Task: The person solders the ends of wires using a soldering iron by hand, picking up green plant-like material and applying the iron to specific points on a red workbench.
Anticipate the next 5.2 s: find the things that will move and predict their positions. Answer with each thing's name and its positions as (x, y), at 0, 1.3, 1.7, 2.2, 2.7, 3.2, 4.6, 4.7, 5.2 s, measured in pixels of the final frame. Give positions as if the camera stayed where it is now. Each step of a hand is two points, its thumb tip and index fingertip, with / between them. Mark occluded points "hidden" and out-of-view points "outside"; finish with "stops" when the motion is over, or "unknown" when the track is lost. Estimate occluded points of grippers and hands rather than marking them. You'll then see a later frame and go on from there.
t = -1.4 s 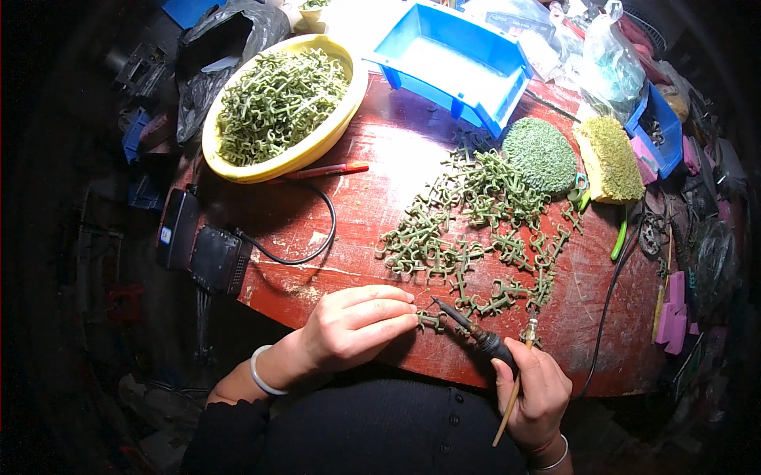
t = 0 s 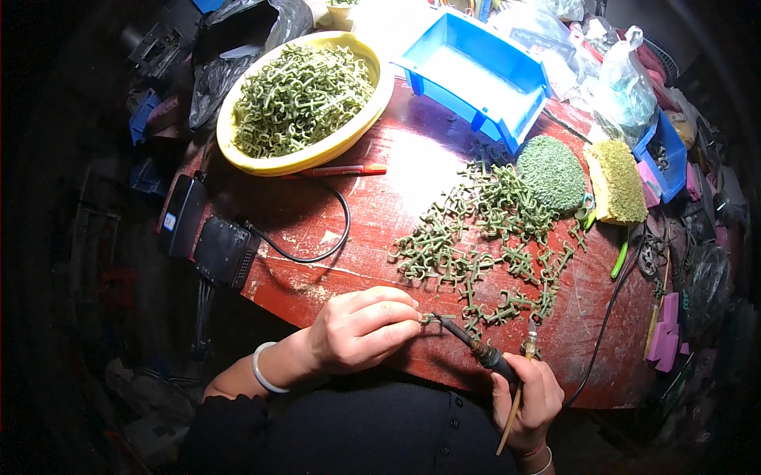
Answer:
black soldering iron: (486, 354) (511, 352) (512, 352) (514, 351) (513, 348) (513, 347) (518, 346) (514, 348) (516, 353)
wooden-handled craft knife: (520, 391) (538, 390) (538, 389) (539, 388) (538, 386) (538, 384) (540, 383) (538, 386) (534, 383)
small green plastic piece: (429, 319) (435, 313) (434, 310) (432, 308) (424, 297) (423, 296) hidden hidden hidden
left hand: (405, 327)/(415, 322) (404, 324)/(410, 317) (404, 322)/(410, 315) (404, 316)/(405, 314) (393, 304)/(392, 296) (392, 300)/(391, 292) (326, 109)/(311, 104) (314, 112)/(303, 109) (421, 206)/(427, 190)
right hand: (492, 373)/(512, 354) (511, 372)/(533, 353) (511, 371)/(534, 352) (513, 369)/(535, 353) (512, 367)/(534, 351) (517, 365)/(531, 351) (517, 366)/(534, 350) (519, 368)/(533, 351) (509, 369)/(530, 350)

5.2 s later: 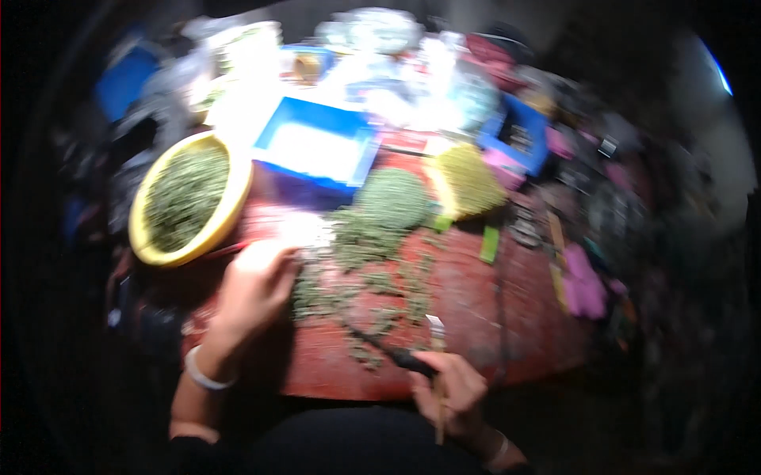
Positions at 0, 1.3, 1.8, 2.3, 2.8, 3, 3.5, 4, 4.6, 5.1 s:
black soldering iron: (398, 356) (444, 338) (565, 263) (537, 253) stops
wooden-handled craft knife: (439, 378) (472, 375) (555, 307) (531, 296) (479, 342) (477, 339) (479, 335) (478, 335) (430, 360) (401, 357)
small green plastic piece: hidden hidden hidden hidden hidden hidden hidden (267, 287) (307, 309) (351, 331)
left hand: (292, 263)/(292, 248) (268, 259)/(275, 247) (279, 268)/(285, 262) (272, 266)/(279, 260) (263, 272)/(266, 269) (257, 271)/(260, 270) (251, 272)/(254, 271) (257, 280)/(259, 279) (319, 322)/(320, 317) (339, 330)/(337, 324)
right hand: (412, 373)/(420, 351) (443, 362)/(468, 335) (559, 287)/(572, 270) (530, 282)/(544, 266) (472, 323)/(484, 304) (469, 323)/(481, 305) (470, 322)/(482, 304) (469, 323)/(481, 304) (413, 345)/(413, 323) (371, 349)/(375, 327)

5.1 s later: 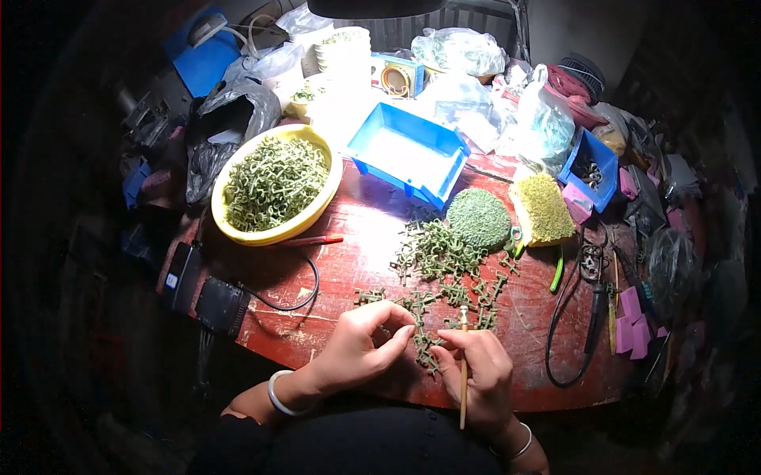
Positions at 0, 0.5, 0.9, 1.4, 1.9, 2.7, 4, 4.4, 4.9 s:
wooden-handled craft knife: (464, 365) (457, 362) (474, 365) (454, 381) (464, 379) (456, 370) (456, 373) (454, 368) (509, 368)
small green plastic piece: (421, 334) (426, 339) (431, 335) (416, 354) (397, 336) (393, 338) (397, 361) (402, 366) (388, 345)
left hand: (410, 331)/(409, 325) (416, 339)/(414, 327) (411, 331)/(413, 324) (396, 354)/(401, 339) (407, 352)/(405, 337) (404, 352)/(398, 335) (402, 357)/(402, 352) (405, 362)/(403, 355) (396, 345)/(389, 336)
right hand: (436, 354)/(446, 333) (431, 349)/(440, 331) (454, 345)/(454, 332) (435, 366)/(442, 350) (442, 358)/(451, 347) (423, 359)/(420, 352) (427, 360)/(430, 355) (426, 362)/(425, 356) (499, 339)/(507, 332)

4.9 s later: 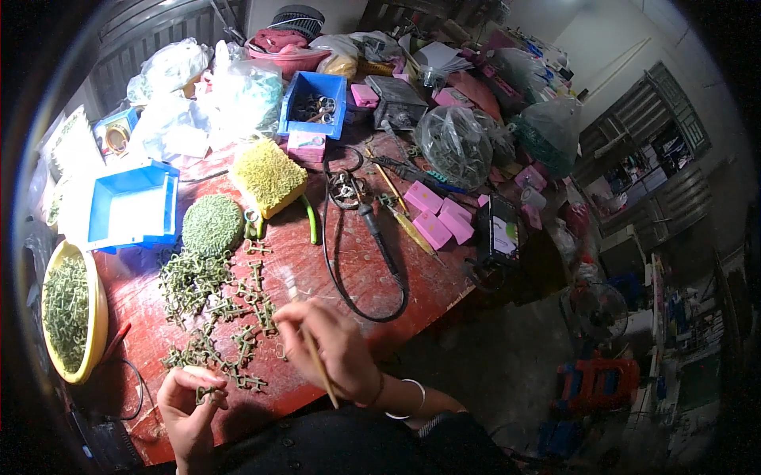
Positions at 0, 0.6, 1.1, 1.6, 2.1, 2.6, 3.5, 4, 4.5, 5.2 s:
wooden-handled craft knife: (312, 346) (349, 304) (352, 297) (359, 299) (364, 301) (383, 287) (381, 299) (340, 360) (309, 345) (314, 359)
small green plastic piece: (209, 393) (215, 387) (212, 387) (210, 388) (209, 386) (209, 385) (210, 386) (234, 373) (233, 371) (238, 375)
left hand: (214, 389)/(204, 385) (220, 396)/(202, 388) (224, 400)/(196, 378) (220, 402)/(190, 380) (220, 399)/(192, 379) (220, 399)/(192, 380) (217, 399)/(190, 381) (233, 386)/(219, 366) (233, 386)/(227, 367) (231, 387)/(235, 367)
right hand: (282, 327)/(282, 317) (337, 292)/(336, 279) (337, 282)/(338, 268) (346, 278)/(338, 270) (350, 279)/(344, 270) (371, 263)/(374, 256) (360, 274)/(364, 264) (317, 356)/(313, 336) (283, 359)/(274, 347) (278, 369)/(274, 354)

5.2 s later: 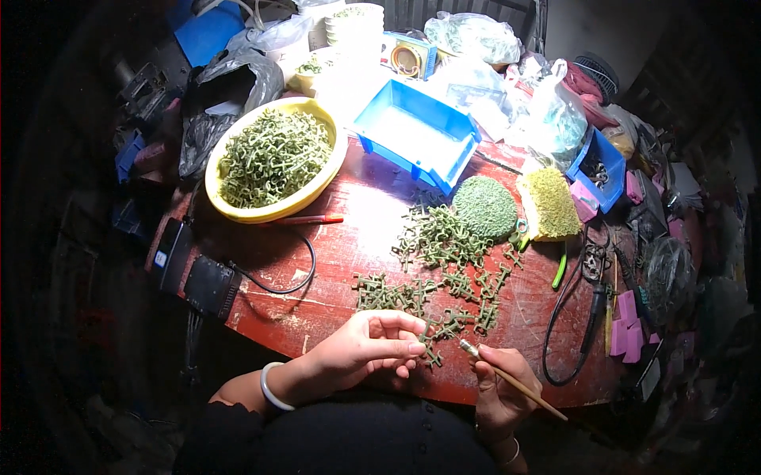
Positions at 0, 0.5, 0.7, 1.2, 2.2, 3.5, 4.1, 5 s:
wooden-handled craft knife: (509, 378) (496, 384) (496, 383) (502, 381) (455, 309) (429, 313) (373, 365) (399, 361)
small green plastic piece: (426, 341) (425, 339) (426, 338) (425, 342) (402, 355) (373, 343) (340, 350) (339, 354)
left hand: (416, 347)/(424, 331) (413, 345)/(424, 331) (413, 345)/(423, 331) (413, 353)/(423, 335) (381, 360)/(391, 342) (352, 344)/(360, 332) (336, 351)/(332, 331) (330, 352)/(329, 333)
right hand: (472, 364)/(478, 351) (461, 369)/(469, 355) (460, 369)/(468, 355) (469, 364)/(475, 352) (451, 294)/(447, 279) (439, 310)/(438, 293) (367, 358)/(373, 344) (394, 350)/(399, 339)

